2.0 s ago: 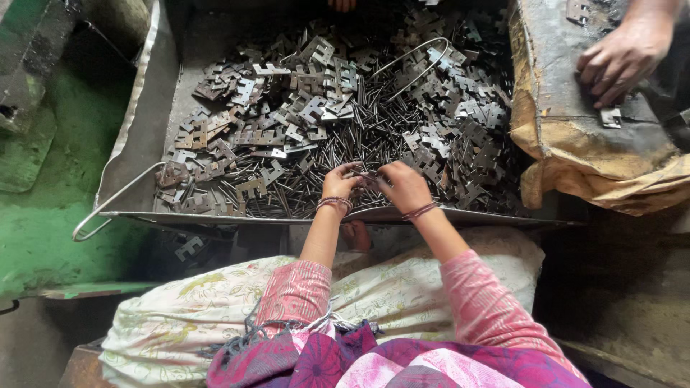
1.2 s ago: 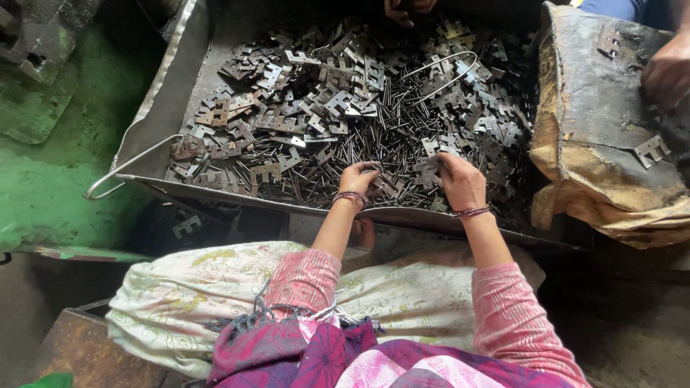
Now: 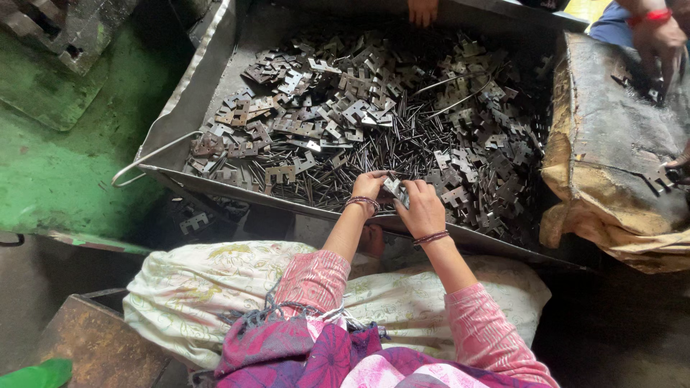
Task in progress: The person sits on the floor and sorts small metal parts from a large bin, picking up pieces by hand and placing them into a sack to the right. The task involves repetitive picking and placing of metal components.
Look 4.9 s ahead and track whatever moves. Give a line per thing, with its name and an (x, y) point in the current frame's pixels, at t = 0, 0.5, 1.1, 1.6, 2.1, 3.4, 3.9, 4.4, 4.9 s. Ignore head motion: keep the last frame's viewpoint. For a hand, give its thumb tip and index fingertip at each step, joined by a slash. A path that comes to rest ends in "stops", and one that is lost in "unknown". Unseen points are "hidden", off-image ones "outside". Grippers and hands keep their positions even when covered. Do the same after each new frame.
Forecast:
notched metal hinge leaf: (388, 186) (390, 179) (397, 184) (400, 184) (400, 183) (407, 180) stops
notched metal hinge leaf: (397, 191) (398, 184) (403, 187) (405, 185) (403, 184) (412, 184) (412, 176) (415, 177) (413, 181)
left hand: (386, 176)/(394, 173) (385, 171)/(396, 168) (393, 170)/(395, 170) (395, 172)/(401, 169) (393, 170)/(400, 167) (392, 170)/(403, 165) (402, 179)/(405, 160) (402, 178)/(405, 160) (399, 174)/(405, 160)
right hand: (395, 201)/(404, 182) (402, 198)/(404, 181) (404, 199)/(407, 180) (412, 202)/(410, 180) (415, 202)/(413, 180) (413, 193)/(417, 177) (417, 187)/(416, 176) (418, 190)/(421, 177) (410, 198)/(415, 177)

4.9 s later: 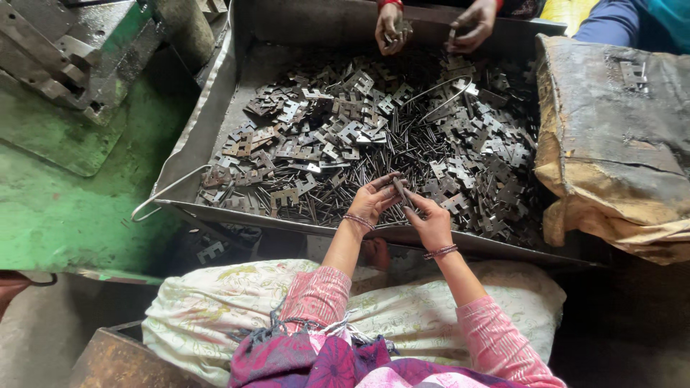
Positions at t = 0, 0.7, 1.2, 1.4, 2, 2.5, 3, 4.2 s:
notched metal hinge leaf: (399, 190) (413, 196) (581, 151) (606, 154) (606, 150) (606, 150) hidden hidden
notched metal hinge leaf: (403, 193) (419, 201) (584, 154) (608, 157) (608, 151) (608, 151) hidden hidden
left hand: (391, 188)/(396, 174) (400, 200)/(405, 179) (371, 196)/(373, 185) (338, 178)/(335, 167) (308, 167)/(305, 155) (337, 194)/(338, 190) (381, 180)/(378, 174) (399, 180)/(396, 168)
right hand: (405, 209)/(408, 190) (409, 213)/(413, 188) (569, 148)/(578, 148) (601, 158)/(605, 152) (442, 210)/(443, 198) (444, 211)/(442, 200) (441, 214)/(441, 204) (436, 208)/(438, 200)

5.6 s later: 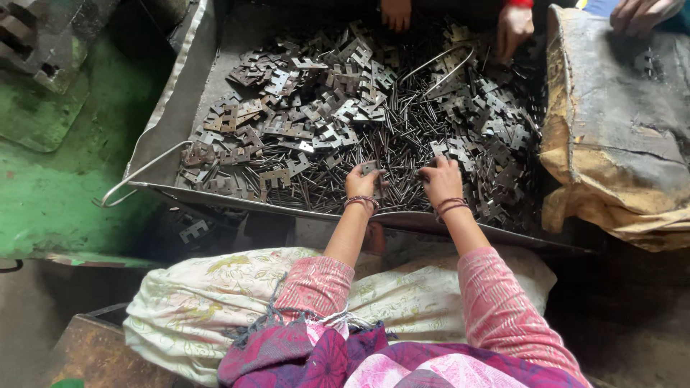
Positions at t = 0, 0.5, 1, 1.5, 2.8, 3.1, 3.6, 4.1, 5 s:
dark metal hinge leaf: (425, 176) (408, 169) (399, 172) (389, 176) (409, 165) (389, 173) (380, 175) (381, 175) (384, 170)
left hand: (376, 169)/(374, 163) (372, 166)/(376, 161) (373, 169)/(378, 157) (374, 165)/(379, 153) (381, 166)/(373, 155) (380, 165)/(378, 156) (379, 167)/(378, 157) (366, 154)/(384, 154) (374, 162)/(381, 155)
right hand: (426, 178)/(421, 170) (410, 173)/(409, 160) (386, 185)/(380, 176) (386, 179)/(385, 164) (404, 174)/(409, 158) (385, 182)/(389, 162) (385, 184)/(383, 156) (393, 185)/(384, 165) (392, 190)/(384, 165)

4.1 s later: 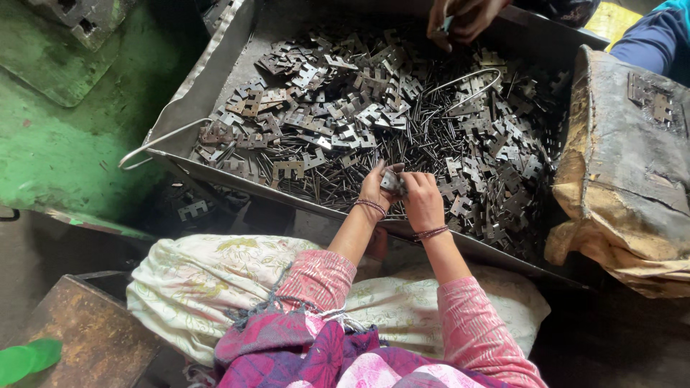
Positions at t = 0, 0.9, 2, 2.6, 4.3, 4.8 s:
gray metal hinge leaf: (390, 181) (396, 179) (402, 188) (408, 190) (646, 179) (646, 179)
dark metal hinge leaf: (398, 185) (402, 181) (409, 189) (414, 191) (663, 189) (663, 189)
left hand: (383, 163)/(401, 166) (389, 172)/(397, 166) (401, 176)/(408, 164) (406, 179)/(415, 170) (357, 142)/(356, 139) (357, 143)/(360, 142)
right hand: (407, 197)/(403, 176) (407, 202)/(403, 176) (414, 191)/(415, 180) (418, 192)/(417, 182) (527, 186)/(529, 170) (461, 205)/(462, 196)

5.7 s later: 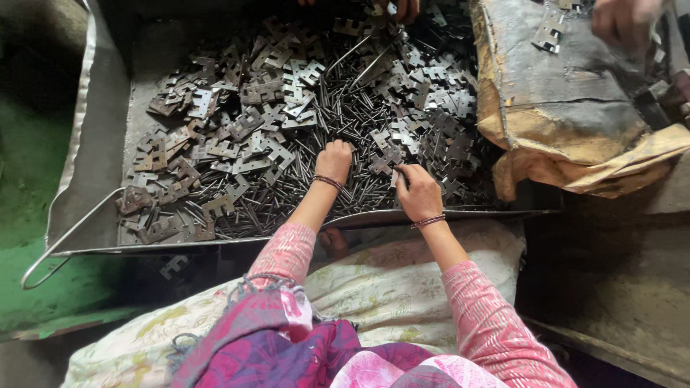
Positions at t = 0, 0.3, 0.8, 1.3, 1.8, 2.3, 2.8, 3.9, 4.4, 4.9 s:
silver metal hinge leaf: hidden hidden (318, 172) (323, 177) (327, 172) (333, 167) (335, 170) hidden (596, 79) (596, 79)
brownish metal hinge leaf: hidden hidden (381, 165) (380, 162) (337, 173) (335, 184) (343, 176) hidden (617, 86) (617, 86)
left hand: (344, 151)/(343, 151) (345, 148)/(344, 150) (328, 171)/(324, 171) (332, 175)/(329, 172) (335, 175)/(332, 169) (333, 171)/(337, 168) (343, 176)/(339, 172) (271, 156)/(273, 151) (340, 155)/(340, 154) (344, 154)/(342, 150)
right hand: (400, 176)/(397, 167) (401, 174)/(400, 165) (387, 171)/(393, 163) (384, 171)/(393, 166) (345, 188)/(348, 175) (337, 194)/(338, 180) (342, 195)/(342, 171) unknown

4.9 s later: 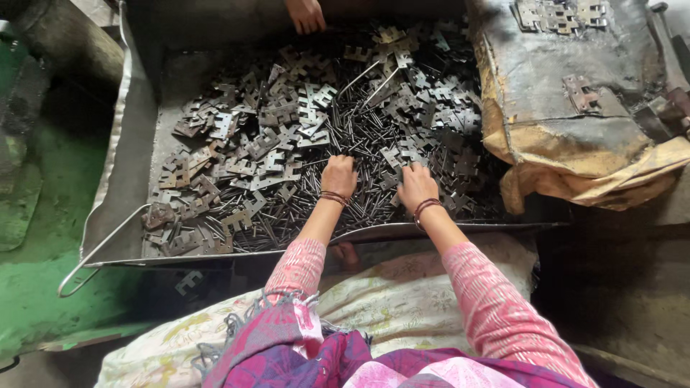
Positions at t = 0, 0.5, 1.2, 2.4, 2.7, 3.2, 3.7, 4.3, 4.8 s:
shiny metal hinge leaf: hidden (330, 187) (327, 196) (338, 194) (334, 186) (333, 184) (336, 182) (344, 179) (551, 74)
notched metal hinge leaf: hidden hidden (366, 195) (365, 187) (334, 193) (340, 188) (345, 186) (351, 179) (556, 77)
left hand: (352, 169)/(350, 165) (343, 192)/(333, 179) (331, 189)/(322, 176) (325, 181)/(329, 173) (321, 178)/(335, 175) (334, 182)/(337, 170) (343, 183)/(342, 167) (336, 180)/(330, 166) (296, 181)/(299, 174)
right hand: (403, 185)/(406, 174) (386, 180)/(382, 169) (372, 201)/(366, 184) (368, 194)/(365, 175) (333, 200)/(334, 180) (338, 206)/(335, 185) (342, 197)/(340, 178) (350, 188)/(350, 169) (540, 88)/(548, 62)

